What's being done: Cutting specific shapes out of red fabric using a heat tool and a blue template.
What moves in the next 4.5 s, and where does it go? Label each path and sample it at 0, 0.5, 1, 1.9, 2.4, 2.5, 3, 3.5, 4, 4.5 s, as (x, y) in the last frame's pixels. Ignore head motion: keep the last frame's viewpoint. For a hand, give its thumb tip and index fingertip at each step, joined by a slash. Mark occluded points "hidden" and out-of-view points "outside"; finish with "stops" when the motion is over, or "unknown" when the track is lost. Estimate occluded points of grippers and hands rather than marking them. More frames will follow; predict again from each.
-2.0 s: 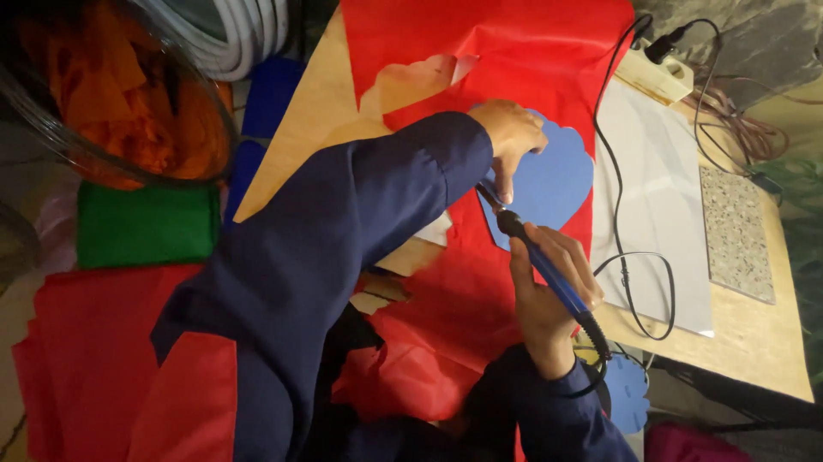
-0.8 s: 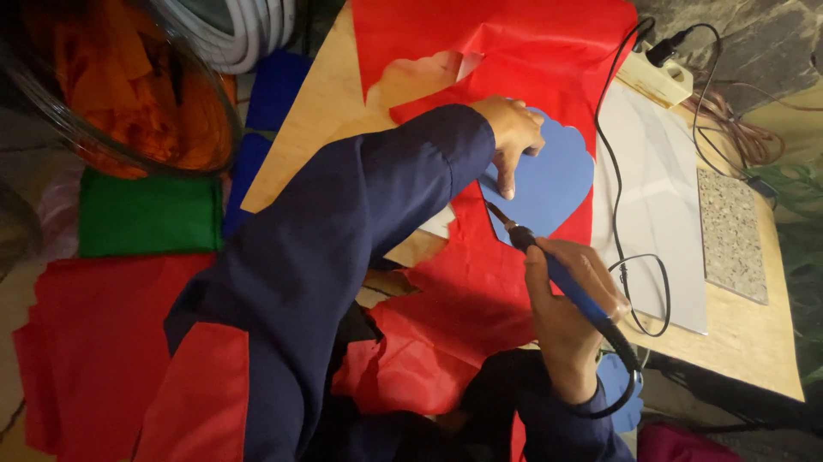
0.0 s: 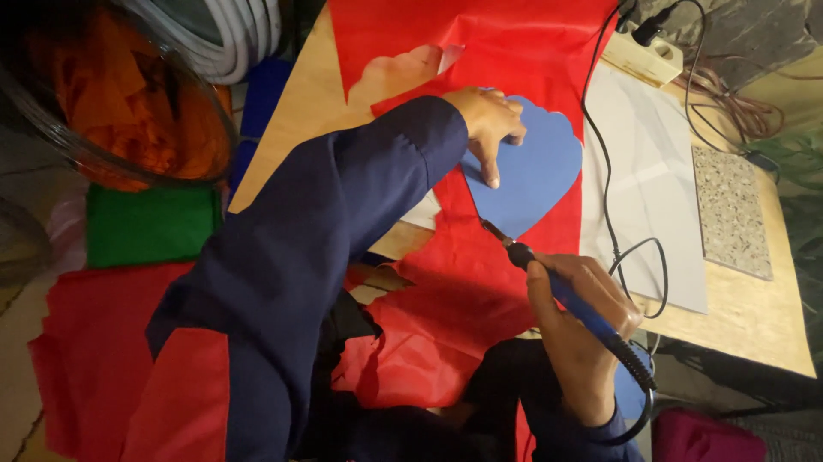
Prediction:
blue-handled soldering iron: (568, 298) (577, 305) (676, 346) (737, 411) outside outside outside (606, 52) (568, 53) (566, 54)
left hand: (494, 191)/(512, 146) (493, 191)/(510, 146) (495, 186)/(513, 150) (543, 185)/(531, 140) (531, 183)/(527, 140) (529, 183)/(526, 140) (532, 183)/(527, 138) (526, 202)/(524, 150) (522, 203)/(519, 151) (516, 202)/(520, 154)
right hand: (542, 263)/(537, 267) (551, 275)/(546, 277) (647, 321)/(677, 315) (705, 378)/(732, 372) (813, 378)/outside outside (780, 120)/outside (562, 51)/(573, 43) (537, 51)/(544, 48) (532, 49)/(538, 51)

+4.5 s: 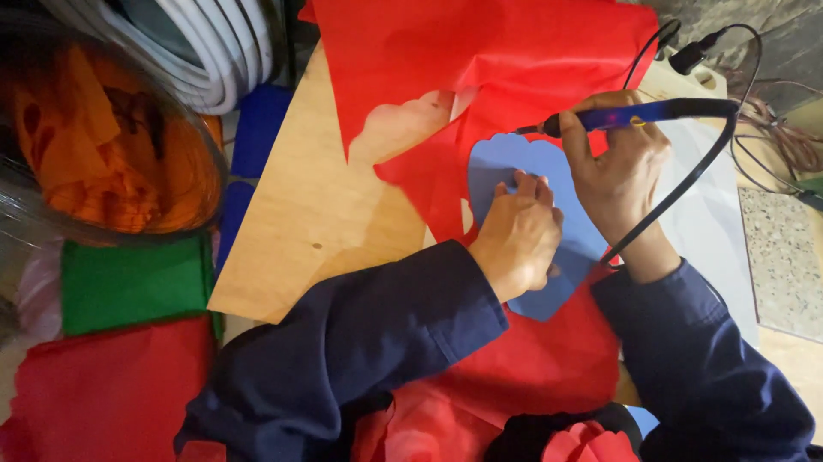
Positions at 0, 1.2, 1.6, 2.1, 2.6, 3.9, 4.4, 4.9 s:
blue-handled soldering iron: (611, 117) (588, 128) (583, 135) (573, 143) (565, 158) (560, 170) (553, 198) (555, 207)
left hand: (542, 271)/(546, 216) (546, 261)/(545, 209) (549, 270)/(547, 204) (551, 272)/(546, 207) (552, 268)/(544, 214) (552, 278)/(546, 230) (555, 294)/(542, 233) (556, 291)/(545, 232)
right hand: (568, 109)/(575, 111) (546, 120)/(556, 122) (538, 125)/(550, 127) (529, 131)/(540, 133) (517, 142)/(531, 142) (498, 166)/(525, 165) (499, 187)/(516, 185) (504, 193)/(519, 193)

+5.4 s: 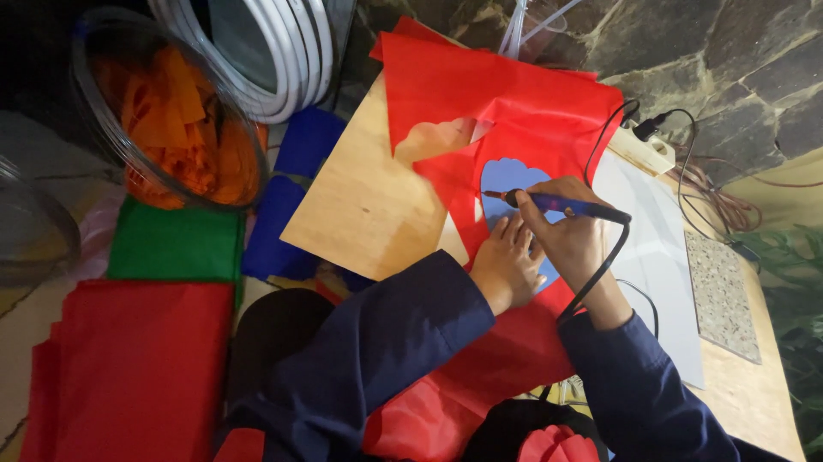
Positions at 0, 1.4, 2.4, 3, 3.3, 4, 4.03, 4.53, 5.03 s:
blue-handled soldering iron: (553, 203) (562, 222) (551, 163) (549, 161) (546, 165) (548, 195) (548, 195) (556, 207) (561, 216)
right hand: (517, 193)/(529, 193) (521, 211)/(534, 214) (518, 152)/(532, 149) (516, 153)/(525, 152) (508, 157)/(523, 158) (512, 181)/(520, 183) (512, 182)/(521, 184) (519, 190)/(527, 194) (524, 201)/(532, 204)

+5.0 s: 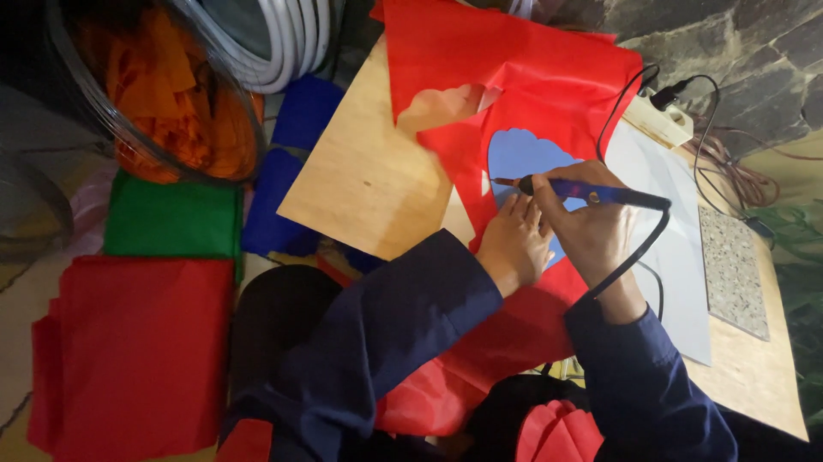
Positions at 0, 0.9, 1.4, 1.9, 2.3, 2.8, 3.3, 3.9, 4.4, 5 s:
blue-handled soldering iron: (576, 190) (660, 281) (750, 295) (733, 287) stops
left hand: (553, 252)/(549, 213) (515, 210)/(528, 205) (523, 239)/(545, 213) (532, 238)/(550, 214) (531, 235)/(542, 213) (509, 135)/(508, 129) (487, 122)/(475, 113) (505, 105)/(489, 101) (517, 112)/(505, 97) (524, 103)/(519, 93)
right hand: (538, 174)/(547, 177) (646, 264)/(664, 251) (753, 299)/(748, 278) (813, 325)/(808, 282) (630, 216)/(627, 177) (527, 173)/(520, 152) (529, 174)/(516, 149) (531, 178)/(518, 153) (532, 179)/(518, 158) (534, 177)/(524, 156)

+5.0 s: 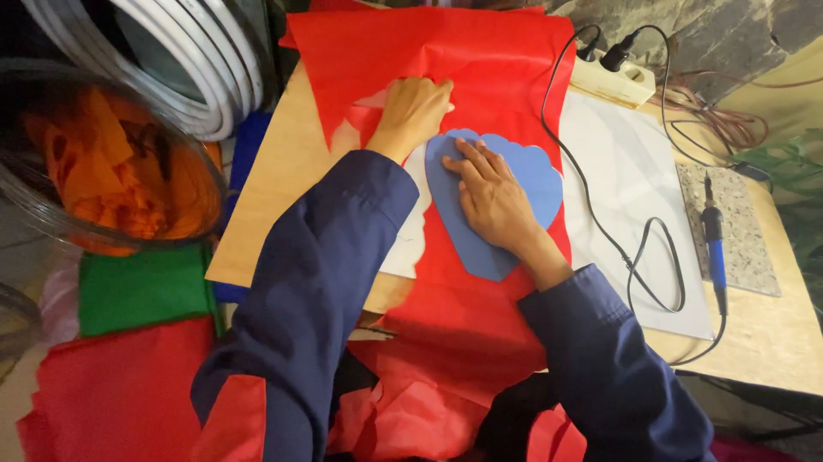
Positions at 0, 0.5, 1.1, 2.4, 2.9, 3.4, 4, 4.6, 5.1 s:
large red fabric sheet: (473, 67) (476, 65) (476, 66) (460, 50) (440, 63) stops
left hand: (450, 102)/(443, 93) (450, 102)/(442, 96) (470, 105)/(451, 99) (503, 110)/(493, 114) (449, 193)/(469, 150) (441, 290)/(433, 237) (441, 261)/(435, 224) (465, 244)/(462, 180) (465, 228)/(471, 186)
right hand: (462, 182)/(448, 162) (461, 182)/(448, 163) (461, 182)/(445, 163) (462, 188)/(448, 167) (459, 186)/(450, 166) (437, 198)/(442, 166) (441, 194)/(443, 166) (489, 202)/(490, 158) (763, 267)/(726, 241)

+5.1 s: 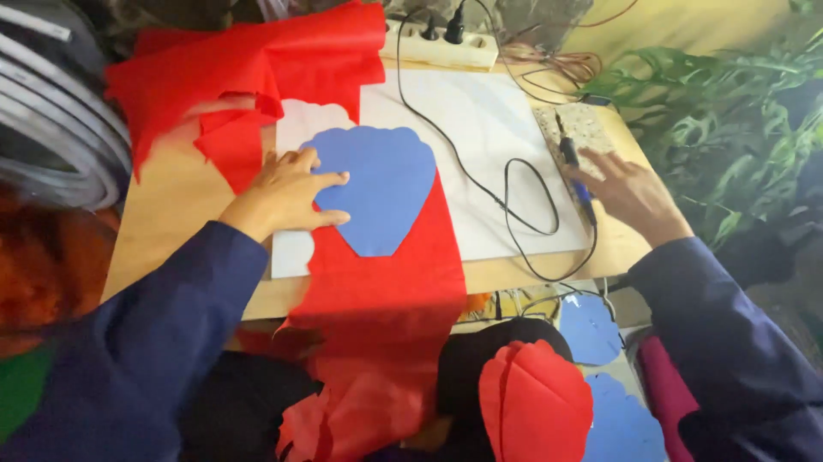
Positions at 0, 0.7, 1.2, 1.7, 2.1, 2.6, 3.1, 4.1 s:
blue-handled soldering iron: (575, 171) (497, 198) (411, 229) (388, 238) (381, 238) (375, 242) (378, 254) (367, 250)
left hand: (347, 218)/(346, 179) (327, 219)/(326, 169) (326, 230)/(320, 166) stops
right hand: (607, 179)/(573, 165) (671, 188)/(672, 188) (378, 229)/(381, 217) (348, 233)/(353, 227) (340, 233)/(345, 226) (336, 236)/(339, 231) (341, 248)/(340, 244) (329, 245)/(329, 243)

